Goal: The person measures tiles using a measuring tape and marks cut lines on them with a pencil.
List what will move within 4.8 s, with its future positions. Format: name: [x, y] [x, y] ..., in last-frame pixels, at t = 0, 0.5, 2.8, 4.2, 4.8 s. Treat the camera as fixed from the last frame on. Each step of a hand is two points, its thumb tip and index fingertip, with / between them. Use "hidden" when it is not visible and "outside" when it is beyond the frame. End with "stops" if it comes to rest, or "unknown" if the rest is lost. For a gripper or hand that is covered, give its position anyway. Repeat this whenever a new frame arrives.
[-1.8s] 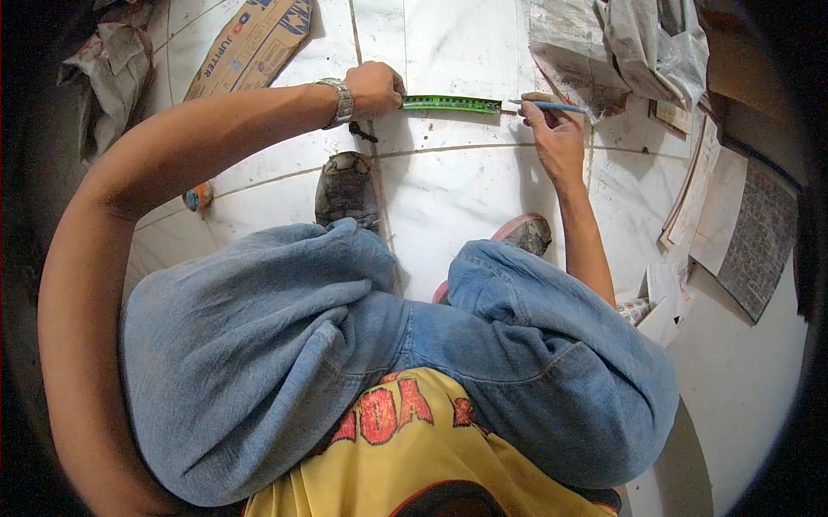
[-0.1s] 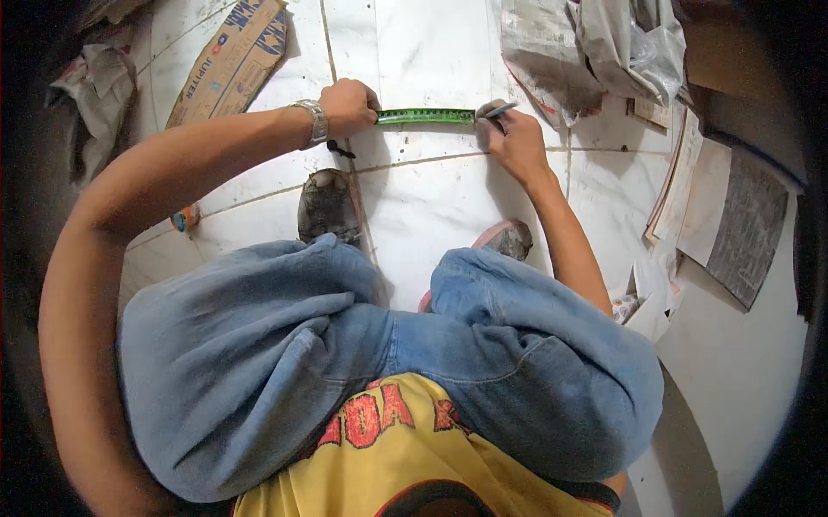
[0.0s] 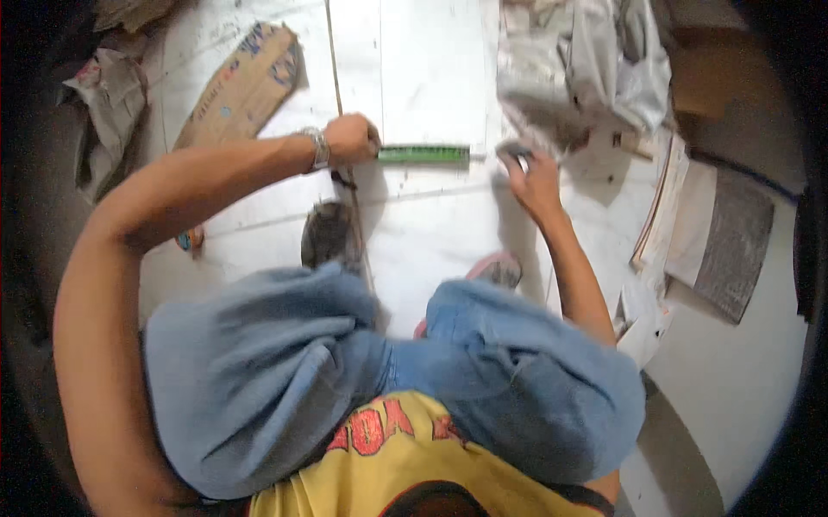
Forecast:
tape measure with green blade: [369, 149] outside outside [265, 126] [266, 159]
blue pencil: [512, 153] outside outside [662, 231] hidden
long narrow tile strip: [656, 200] hidden hidden [653, 187] [650, 156]
left hand: [372, 150]/[372, 147] outside outside [270, 126]/[262, 118] [466, 105]/[467, 81]
right hand: [506, 159]/[507, 150] outside outside [641, 226]/[660, 228] [646, 238]/[621, 206]

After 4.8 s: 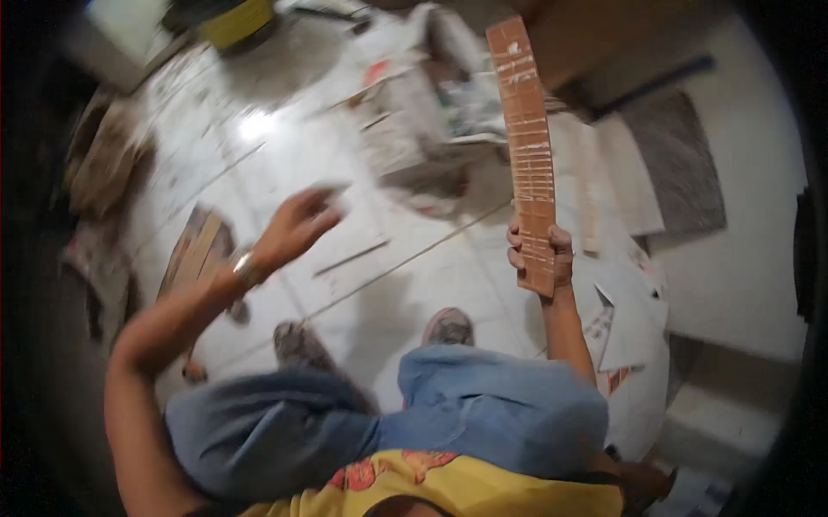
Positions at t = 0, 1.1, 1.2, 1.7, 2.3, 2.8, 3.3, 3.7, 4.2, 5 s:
blue pencil: hidden [413, 263] [393, 305] [396, 334] [371, 303] [383, 270] [386, 259] [375, 253] [376, 253] [379, 261]
long narrow tile strip: [528, 153] [333, 264] [337, 289] [295, 275] [310, 224] [325, 196] [332, 195] [336, 196] [330, 186] [328, 188]
left hand: [333, 215]/[335, 193] [311, 277]/[315, 270] [315, 301]/[318, 297] [235, 222]/[217, 197] [309, 192]/[285, 184] [320, 141]/[297, 151] [327, 134]/[305, 140] [326, 134]/[313, 140] [327, 139]/[296, 142] [289, 122]/[282, 107]
right hand: [545, 227]/[512, 216] [399, 283]/[393, 246] [381, 311]/[386, 290] [376, 334]/[383, 326] [357, 291]/[364, 285] [369, 273]/[372, 252] [384, 261]/[392, 247] [369, 257]/[387, 235] [369, 258]/[388, 235] [383, 262]/[390, 243]

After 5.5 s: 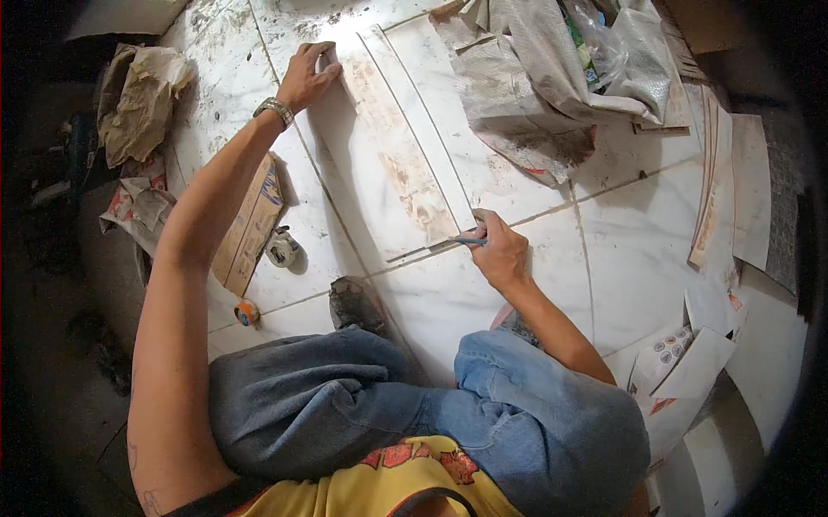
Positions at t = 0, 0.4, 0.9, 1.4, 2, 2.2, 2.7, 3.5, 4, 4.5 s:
blue pencil: [471, 240] [473, 238] [475, 233] [471, 227] stops
left hand: [338, 64]/[332, 43] [341, 64]/[336, 43] [350, 71]/[334, 40] [348, 70]/[329, 46] [348, 69]/[326, 44] [349, 69]/[331, 38] [348, 70]/[330, 39] [359, 75]/[337, 45] stops

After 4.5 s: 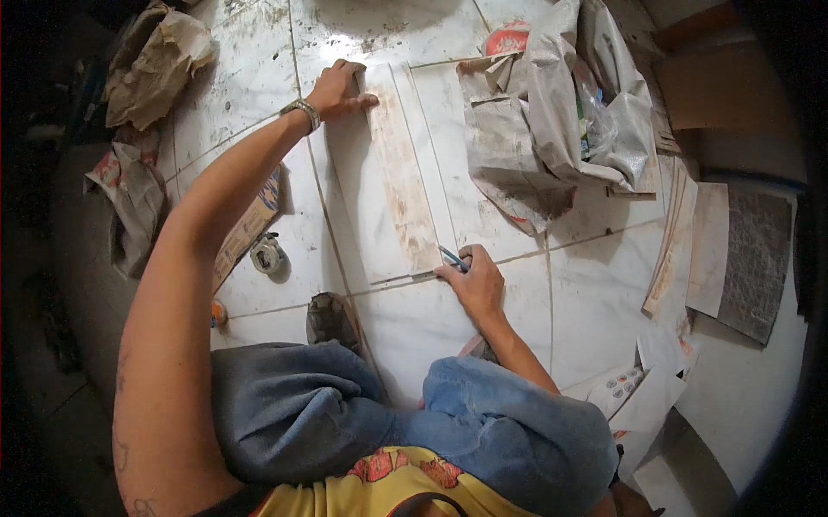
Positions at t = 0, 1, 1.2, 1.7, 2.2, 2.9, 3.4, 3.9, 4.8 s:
blue pencil: [454, 258] [453, 208] [451, 235] [462, 228] [454, 181] [408, 100] [402, 76] [471, 264] [402, 71]
left hand: [375, 103]/[363, 67] [395, 147]/[380, 94] [391, 141]/[377, 97] [387, 108]/[378, 61] [387, 107]/[380, 58] [388, 114]/[375, 72] [389, 110]/[375, 70] [388, 109]/[370, 71] [389, 113]/[371, 76]
right hand: [441, 271]/[465, 259] [446, 212]/[442, 196] [437, 266]/[441, 232] [440, 272]/[453, 239] [453, 213]/[451, 191] [417, 113]/[419, 109] [414, 91]/[415, 87] [488, 280]/[476, 264] [408, 80]/[407, 76]

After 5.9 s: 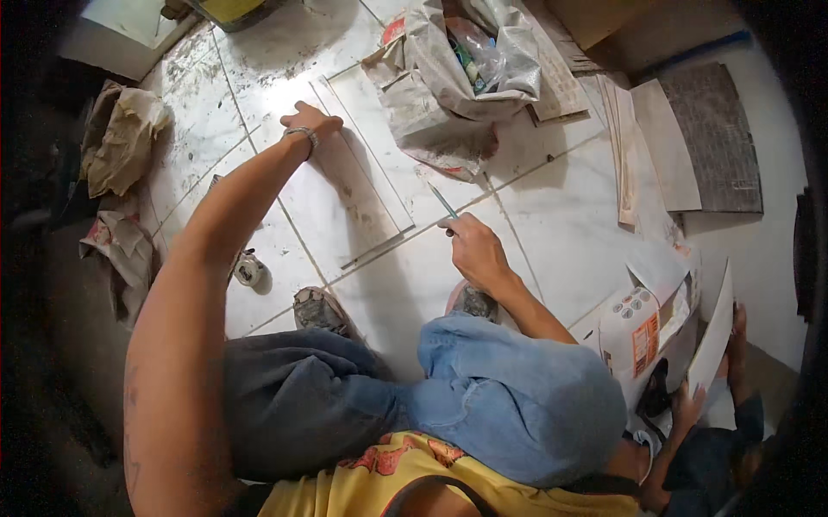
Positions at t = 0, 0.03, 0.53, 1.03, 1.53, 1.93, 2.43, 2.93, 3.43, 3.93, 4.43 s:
blue pencil: [444, 203] [444, 202] [567, 165] [594, 99] [627, 66] [659, 34] hidden outside hidden hidden hidden
long narrow tile strip: [351, 168] [351, 167] [278, 200] [257, 211] [255, 210] [240, 215] stops
white tile with brown stains: [556, 78] [556, 78] [556, 78] [541, 57] [543, 51] [570, 29] outside [281, 44] [248, 119] [268, 134] [258, 139]
left hand: [338, 122]/[294, 112] [337, 121]/[292, 110] [256, 146]/[244, 144] [235, 176]/[212, 168] [224, 182]/[204, 169] [210, 163]/[199, 148] [228, 109]/[225, 92] [217, 57]/[251, 44] [203, 126]/[227, 128] [302, 103]/[300, 49] [225, 31]/[212, 24]
right hand: [459, 236]/[444, 226] [460, 235]/[446, 226] [555, 188]/[551, 177] [552, 107]/[577, 104] [569, 97]/[581, 101] [632, 22]/[631, 27] unknown

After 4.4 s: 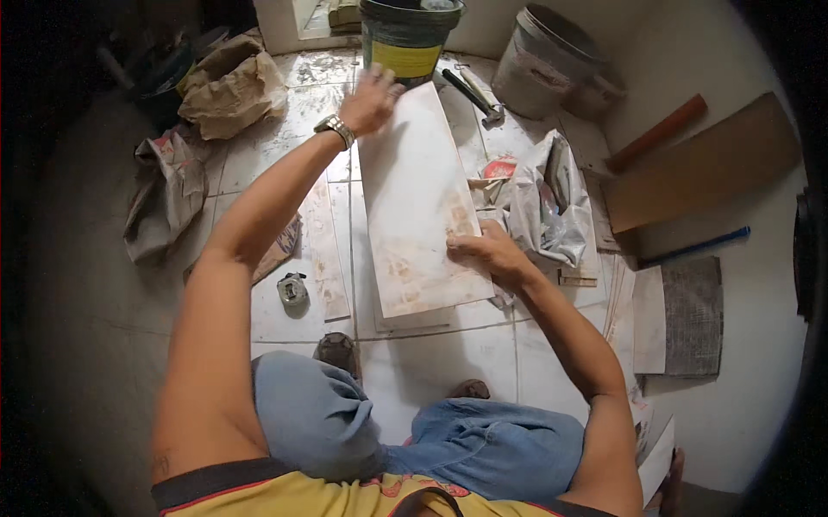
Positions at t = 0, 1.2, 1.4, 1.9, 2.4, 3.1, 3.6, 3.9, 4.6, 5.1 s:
tape measure with green blade: [292, 291] [292, 291] [292, 291] [292, 291] [292, 291] [357, 321] [368, 304] [376, 274] [394, 323] [363, 302]
blue pencil: hidden [475, 275] [472, 272] [465, 259] [451, 290] [427, 338] [426, 347] [432, 322] [420, 323] [444, 289]
white tile with brown stains: [420, 207] [412, 262] [408, 258] [410, 254] [406, 255] [409, 259] [410, 256] [417, 238] [414, 247] [414, 247]
white marbled tile: [417, 321] [417, 321] [417, 321] [417, 321] [417, 321] [417, 321] [417, 321] [371, 231] [369, 245] [369, 245]
left hand: [402, 91]/[390, 74] [377, 257]/[372, 249] [374, 249]/[372, 242] [372, 249]/[377, 247] [372, 242]/[369, 242] [360, 319]/[365, 321] [376, 288]/[376, 299] [386, 259]/[387, 269] [400, 339]/[412, 299] [377, 299]/[368, 303]
right hand: [453, 240]/[447, 241] [444, 291]/[454, 282] [443, 288]/[451, 280] [447, 283]/[449, 277] [454, 272]/[453, 263] [417, 345]/[414, 354] [419, 334]/[408, 338] [425, 307]/[416, 310] [402, 328]/[400, 327] [436, 296]/[438, 293]

